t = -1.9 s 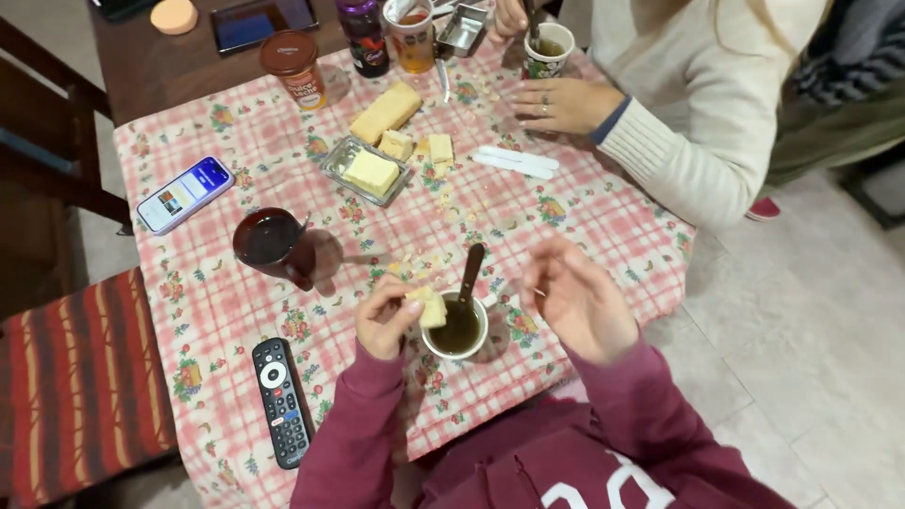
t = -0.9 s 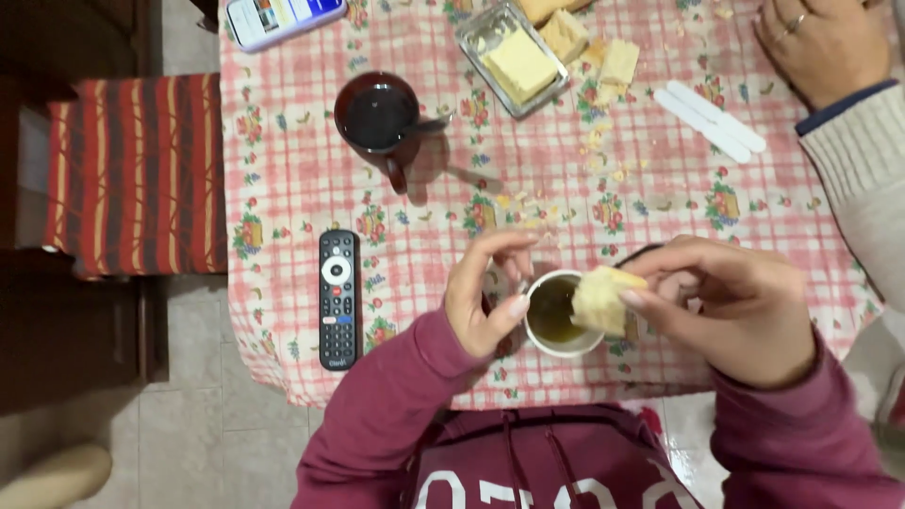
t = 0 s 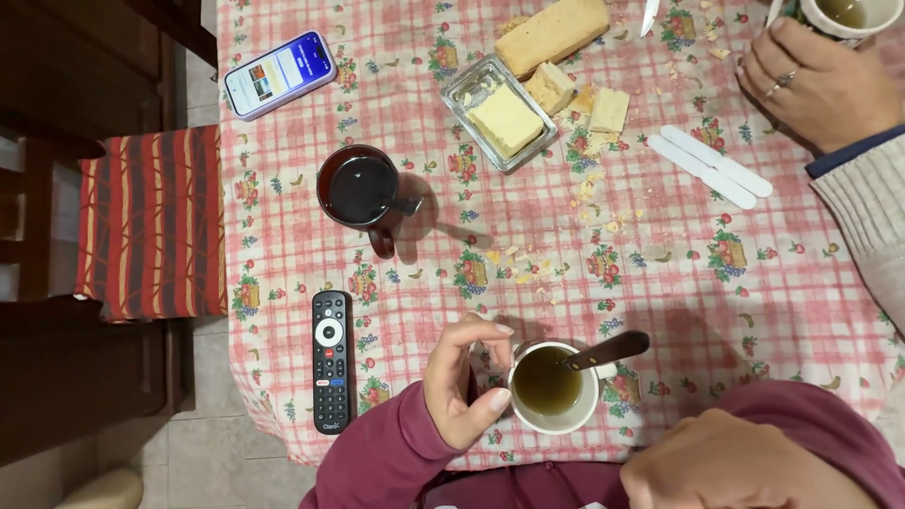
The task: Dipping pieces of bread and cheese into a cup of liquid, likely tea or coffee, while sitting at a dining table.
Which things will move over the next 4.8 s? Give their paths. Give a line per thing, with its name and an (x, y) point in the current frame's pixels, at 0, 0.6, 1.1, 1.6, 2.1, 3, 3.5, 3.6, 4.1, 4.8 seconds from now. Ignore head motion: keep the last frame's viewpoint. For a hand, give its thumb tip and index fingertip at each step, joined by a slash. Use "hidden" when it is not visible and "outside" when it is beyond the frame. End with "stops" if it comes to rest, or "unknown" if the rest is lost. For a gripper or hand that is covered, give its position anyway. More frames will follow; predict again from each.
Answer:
piece of buttered bread: (627, 441) (667, 486) (595, 291) (600, 373) (603, 318) outside (693, 468) (693, 455) (695, 402) (638, 241)
left hand: (509, 391)/(502, 332) (500, 388)/(495, 336) (484, 373)/(482, 327) (488, 342)/(463, 317) outside/(461, 501) (476, 421)/(417, 431) (466, 408)/(411, 412) (464, 411)/(409, 415) (473, 370)/(411, 356) outside
right hand: outside (696, 495)/(705, 484) (631, 271)/(626, 279) (630, 359)/(612, 345) (634, 303)/(603, 295) (724, 498)/(704, 479) outside outside (698, 393)/(669, 402) (662, 231)/(636, 244)

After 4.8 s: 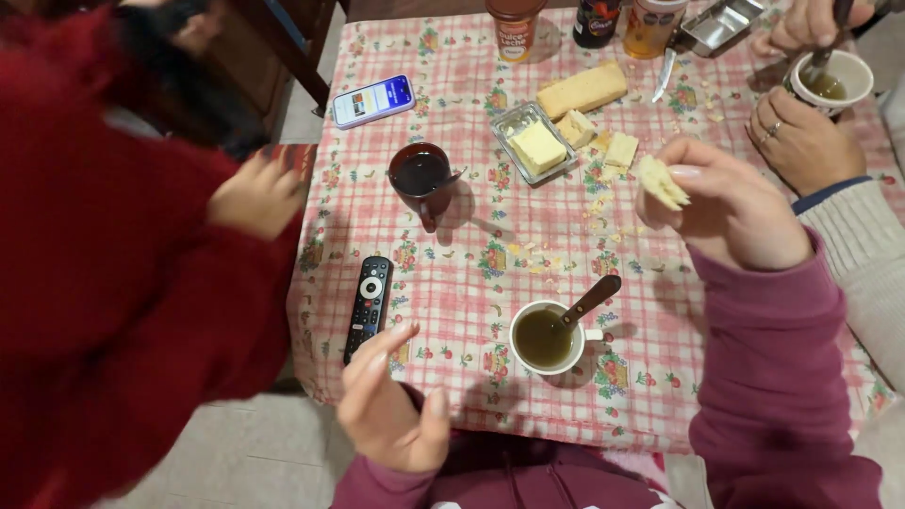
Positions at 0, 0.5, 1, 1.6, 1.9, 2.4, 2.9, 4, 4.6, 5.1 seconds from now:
piece of buttered bread: (660, 184) (640, 126) (580, 222) (563, 241) (563, 241) (560, 242) (633, 218) (531, 326) stops
left hand: (444, 381)/(382, 350) outside/(341, 487) (541, 243)/(538, 215) (552, 243)/(545, 229) (550, 247)/(544, 234) (551, 245)/(548, 231) (547, 244)/(553, 223) (564, 244)/(579, 241) stops
right hand: (680, 174)/(659, 188) (687, 116)/(669, 112) (598, 217)/(587, 209) (583, 232)/(569, 220) (584, 238)/(569, 224) (579, 235)/(570, 223) (656, 219)/(656, 200) (552, 339)/(543, 321) (554, 337)/(545, 320) (556, 331)/(551, 315)

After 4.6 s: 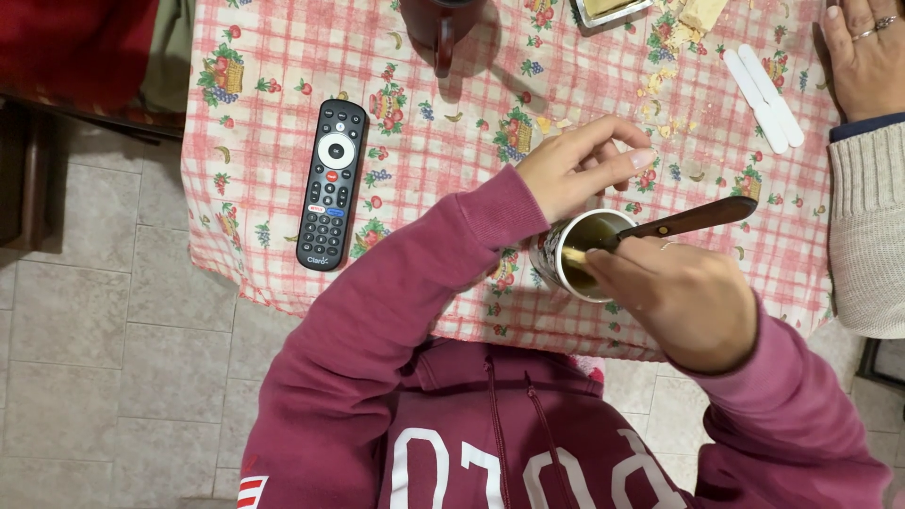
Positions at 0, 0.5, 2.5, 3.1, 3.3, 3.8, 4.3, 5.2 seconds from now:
wooden-handled spoon: (670, 226) (670, 226) (670, 226) (642, 269) (653, 291) (686, 319) (721, 352) (682, 296)
white patterned mug: (588, 254) (588, 254) (588, 254) (582, 289) (579, 295) (574, 287) (575, 288) (585, 294)
left hand: (646, 158)/(648, 153) (645, 156)/(647, 152) (628, 208)/(614, 159) (606, 356)/(638, 188) (594, 378)/(638, 203) (581, 340)/(595, 212) (576, 333)/(598, 230) (590, 340)/(616, 241)
right hand: (607, 277)/(599, 256) (617, 274)/(615, 253) (865, 318)/(813, 289) (654, 276)/(644, 243) (665, 293)/(664, 269) (756, 334)/(740, 312) (826, 422)/(815, 374) (773, 292)/(738, 287)

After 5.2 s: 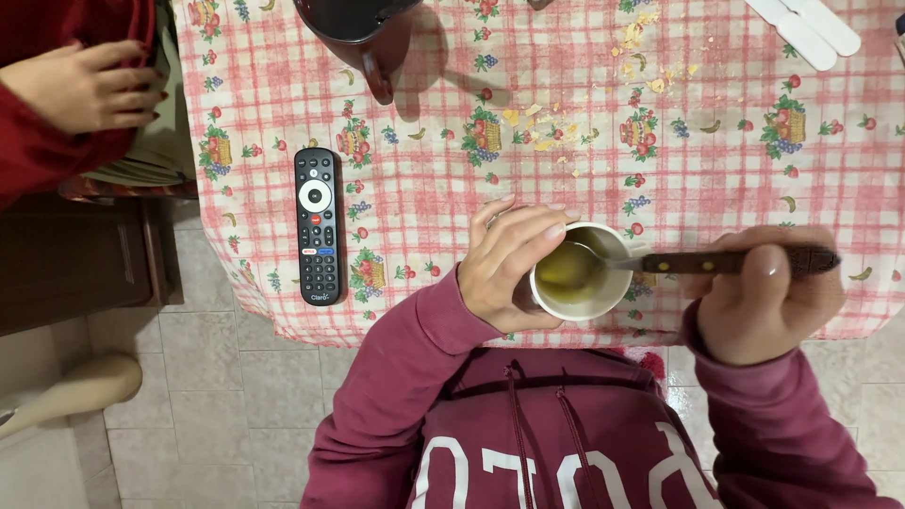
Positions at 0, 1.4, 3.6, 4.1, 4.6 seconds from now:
wooden-handled spoon: (679, 263) (823, 392) hidden hidden (696, 186)
white patterned mug: (578, 271) (575, 249) stops
left hand: (578, 322)/(557, 230) (557, 297)/(521, 154) (310, 71)/(287, 16) (346, 218)/(341, 213) (505, 199)/(510, 186)
right hand: (775, 250)/(741, 246) outside unknown

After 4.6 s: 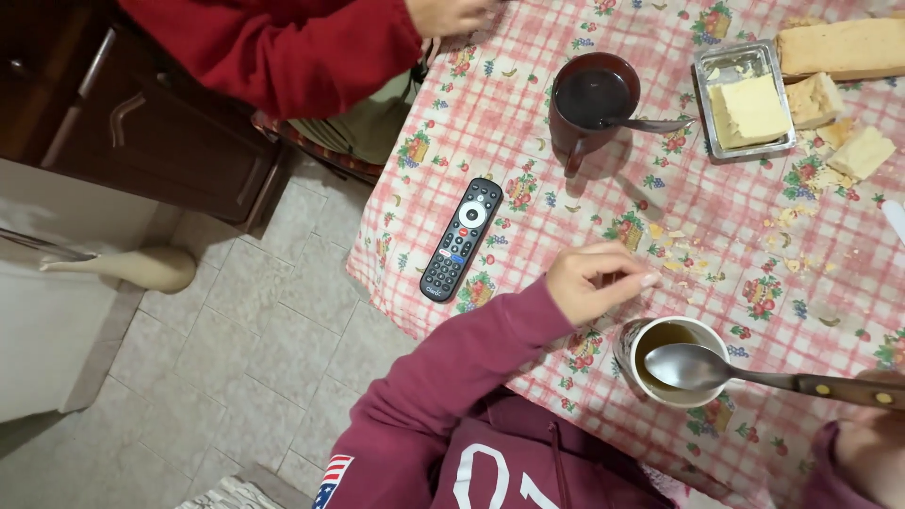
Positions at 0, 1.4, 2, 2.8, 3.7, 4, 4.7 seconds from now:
wooden-handled spoon: (786, 382) (780, 390) (755, 394) (739, 374) (788, 378) (798, 388) (820, 392)
white patterned mug: (676, 362) (676, 362) (676, 362) (672, 361) (684, 353) stops
left hand: (645, 286)/(654, 278) (641, 286)/(648, 265) (640, 306)/(637, 232) (650, 399)/(672, 291) (659, 415)/(669, 294) (651, 397)/(659, 283) (627, 391)/(632, 287)
right hand: outside outside/(885, 425) (831, 410)/(823, 397) (778, 376)/(779, 367) outside/(874, 383) outside/(872, 406) outside

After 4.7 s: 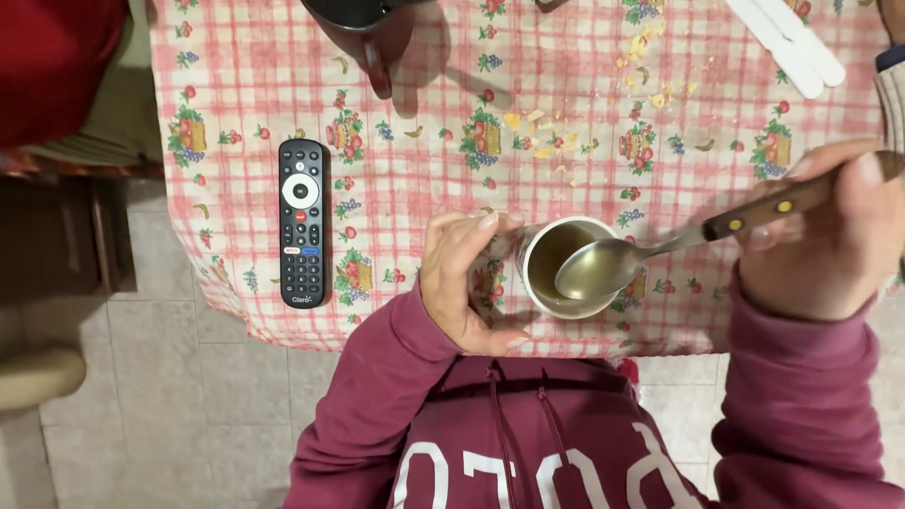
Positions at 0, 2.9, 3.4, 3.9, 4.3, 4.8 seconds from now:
wooden-handled spoon: (713, 229) hidden (658, 318) (659, 273) (668, 271) (672, 300)
white patterned mug: (571, 267) (559, 264) (570, 289) (570, 296) (578, 298) (578, 298)
left hand: (529, 333)/(487, 222) (564, 345)/(502, 205) (560, 335)/(519, 233) (564, 344)/(518, 239) (565, 355)/(512, 238) (549, 348)/(496, 245)

